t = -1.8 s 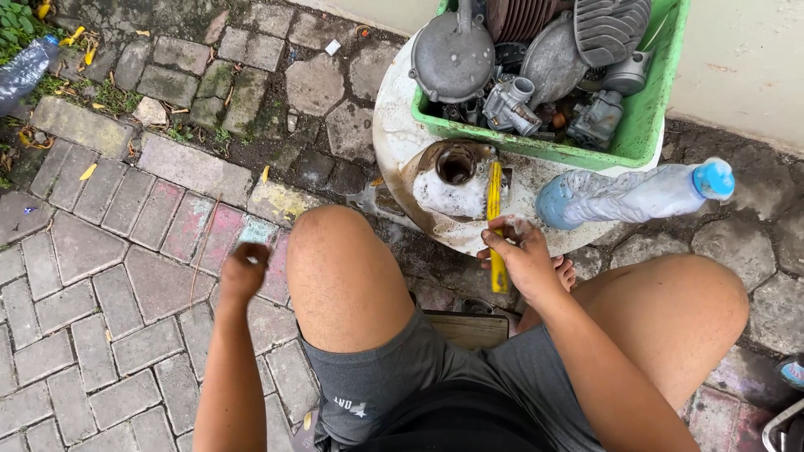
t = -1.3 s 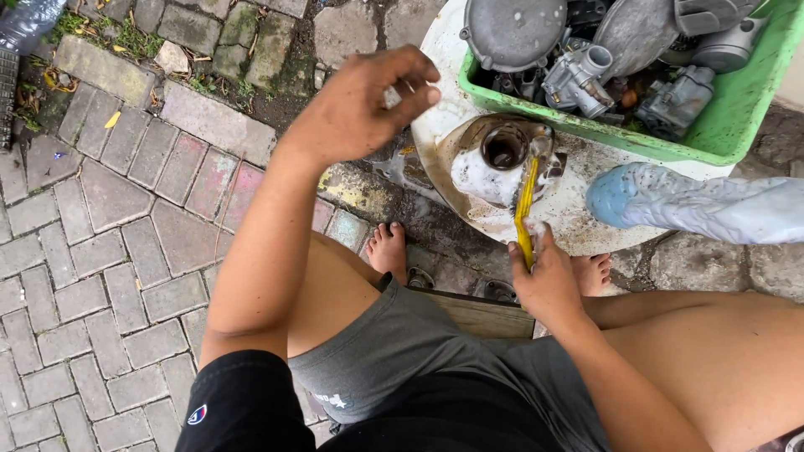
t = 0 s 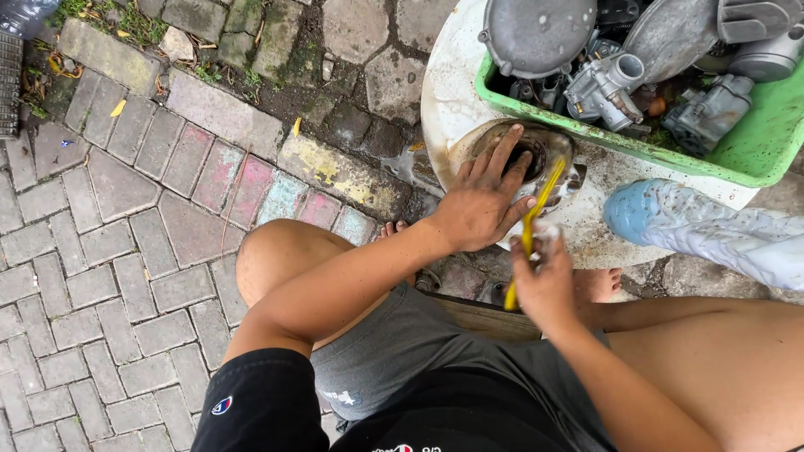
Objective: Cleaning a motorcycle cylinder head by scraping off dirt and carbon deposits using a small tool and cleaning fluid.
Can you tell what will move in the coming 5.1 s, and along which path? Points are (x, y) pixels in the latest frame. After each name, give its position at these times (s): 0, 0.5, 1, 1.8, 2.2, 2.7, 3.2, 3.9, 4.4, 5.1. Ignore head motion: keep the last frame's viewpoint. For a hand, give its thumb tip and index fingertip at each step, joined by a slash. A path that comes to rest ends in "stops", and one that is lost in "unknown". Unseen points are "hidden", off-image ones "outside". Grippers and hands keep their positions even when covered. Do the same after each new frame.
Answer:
yellow scrubbing brush: (529, 223) (525, 229) (558, 217) (528, 263) (547, 278) (529, 289) (554, 286) (537, 246) (515, 258) (563, 235)
rusty motorcycle cylinder head: (518, 168) (520, 166) (521, 171) (534, 191) (530, 198) (531, 213) (526, 221) (509, 209) (511, 208) (519, 215)
left hand: (532, 202)/(529, 159) (513, 187)/(531, 143) (520, 192)/(512, 171) (561, 198)/(559, 164) (562, 202)/(556, 199) (562, 202)/(551, 202) (562, 197)/(549, 191) (545, 153)/(549, 172) (546, 177)/(555, 174) (533, 166)/(551, 160)
right hand: (515, 245)/(528, 230) (516, 241)/(528, 231) (548, 234)/(560, 218) (514, 280)/(527, 258) (538, 295)/(555, 271) (520, 305)/(533, 277) (534, 295)/(547, 277) (519, 263)/(531, 242) (496, 283)/(515, 260) (549, 254)/(555, 226)

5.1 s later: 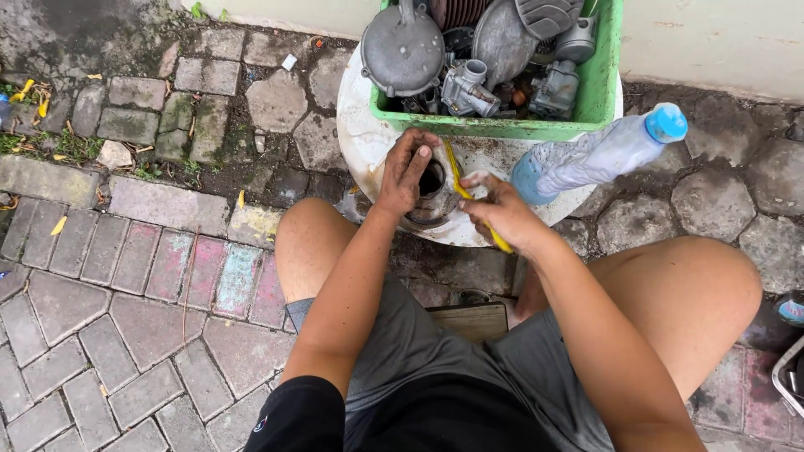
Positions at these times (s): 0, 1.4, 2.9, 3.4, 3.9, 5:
yellow scrubbing brush: (467, 196) (455, 235) (465, 211) (467, 206) (451, 243) (463, 196)
left hand: (420, 143)/(435, 138) (422, 139)/(441, 141) (447, 153)/(435, 143) (448, 155)/(437, 144) (416, 145)/(438, 142) (375, 148)/(403, 127)
right hand: (461, 214)/(460, 192) (449, 237)/(458, 226) (453, 223)/(460, 207) (458, 223)/(466, 202) (437, 263)/(446, 236) (482, 234)/(483, 185)

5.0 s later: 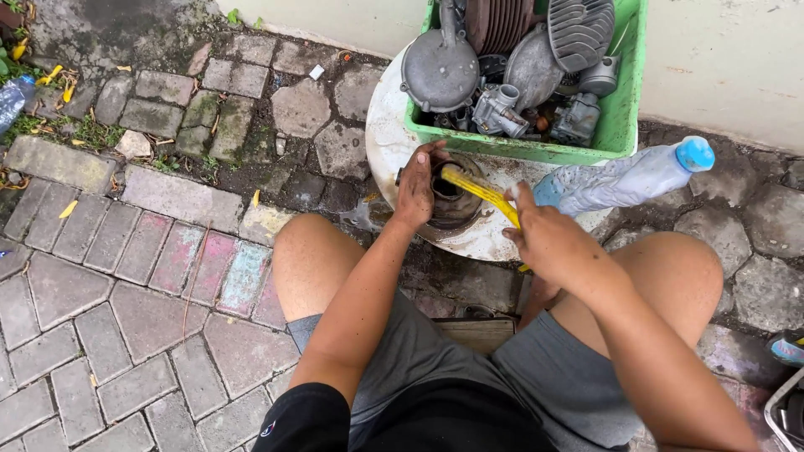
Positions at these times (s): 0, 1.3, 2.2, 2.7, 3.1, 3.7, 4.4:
yellow scrubbing brush: (500, 203) hidden hidden hidden (496, 215) (472, 215) (462, 234)
rusty motorcycle cylinder head: (447, 195) (452, 214) (446, 210) (439, 201) (447, 182) (460, 176) (456, 175)
left hand: (416, 154)/(441, 137) (406, 158)/(418, 137) (386, 157)/(418, 144) (383, 152)/(419, 144) (429, 145)/(445, 135) (468, 150)/(472, 150) (463, 149)/(468, 149)

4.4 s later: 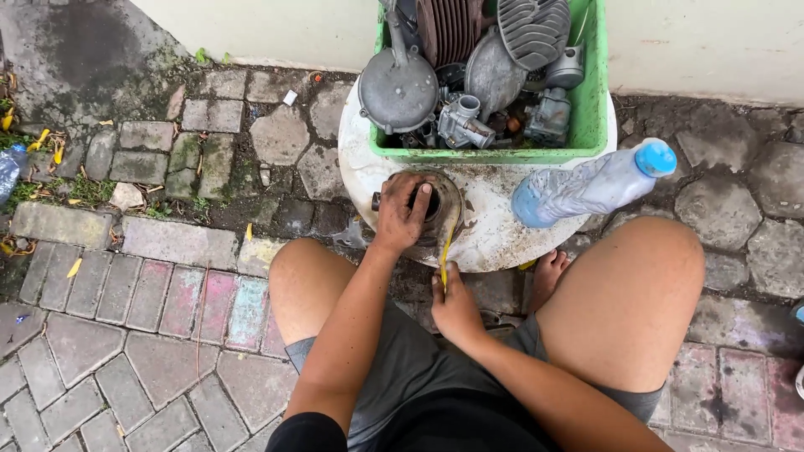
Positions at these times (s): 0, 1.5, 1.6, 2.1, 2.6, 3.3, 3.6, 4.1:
yellow scrubbing brush: (443, 264) (456, 251) (450, 265) (457, 248) (449, 272) stops
right hand: (438, 272)/(445, 263) (454, 255)/(442, 268) (448, 265)/(438, 278) (453, 255)/(443, 269) (444, 270)/(437, 285) (447, 269)/(440, 278) (447, 266)/(441, 275) (445, 274)/(439, 283)

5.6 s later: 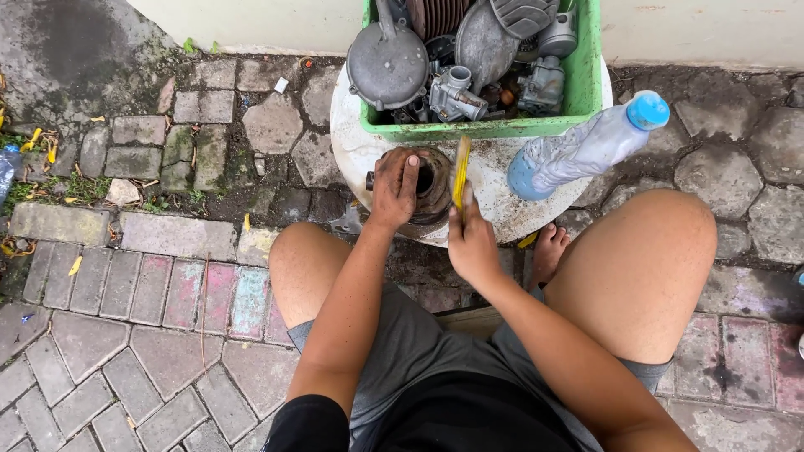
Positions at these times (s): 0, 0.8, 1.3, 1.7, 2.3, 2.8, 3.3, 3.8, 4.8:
yellow scrubbing brush: (457, 198) (452, 196) (452, 212) (446, 212) (449, 207) (452, 211) (454, 197) (444, 222) (443, 223)
rusty motorcycle cylinder head: (417, 186) (417, 186) (413, 188) (404, 187) (404, 189) (404, 189) (404, 189) (412, 177) (407, 172)
left hand: (407, 155)/(428, 152) (410, 152)/(428, 153) (409, 156)/(424, 154) (408, 172)/(415, 156) (350, 290)/(354, 322) (350, 281)/(359, 308) (312, 200)/(332, 195) (436, 164)/(424, 153) (402, 149)/(402, 142)
right hand: (449, 218)/(457, 202) (459, 241)/(461, 211) (449, 236)/(462, 212) (445, 239)/(458, 200) (451, 233)/(459, 208) (451, 235)/(463, 201) (451, 218)/(462, 188) (444, 246)/(453, 221) (439, 233)/(454, 206)

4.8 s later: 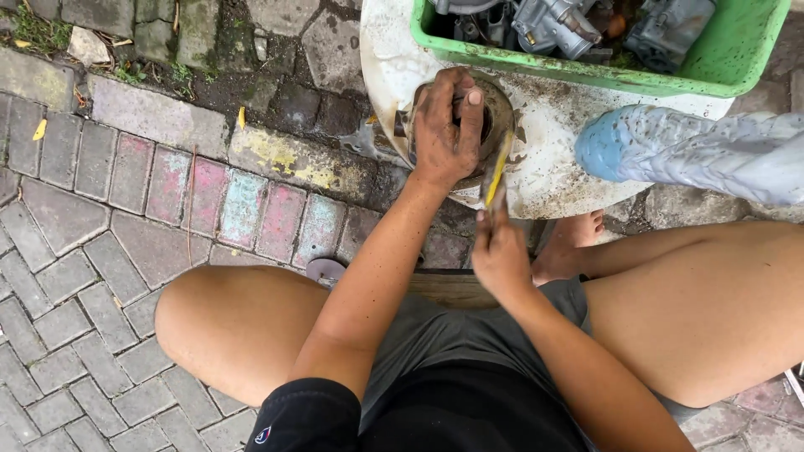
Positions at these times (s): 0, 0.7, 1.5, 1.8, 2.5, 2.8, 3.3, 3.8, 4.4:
yellow scrubbing brush: (491, 196) (481, 199) (501, 168) (487, 201) (481, 218) (490, 200) (502, 218) (505, 217) (502, 237)
rusty motorcycle cylinder head: (467, 126) (463, 143) (455, 138) (457, 145) (454, 156) (454, 159) (468, 178) (461, 184) (459, 170)
left hand: (474, 97)/(472, 82) (475, 112)/(481, 106) (471, 111)/(473, 91) (467, 107)/(479, 105) (458, 118)/(475, 113) (465, 129)/(480, 121) (469, 142)/(481, 136) (464, 149)/(472, 145) (459, 123)/(478, 124)
right hand: (484, 209)/(511, 175) (474, 222)/(495, 184) (494, 227)/(507, 189) (485, 245)/(506, 196) (473, 245)/(486, 226) (485, 235)/(508, 186) (508, 266)/(516, 202) (502, 253)/(513, 204) (492, 269)/(509, 222)

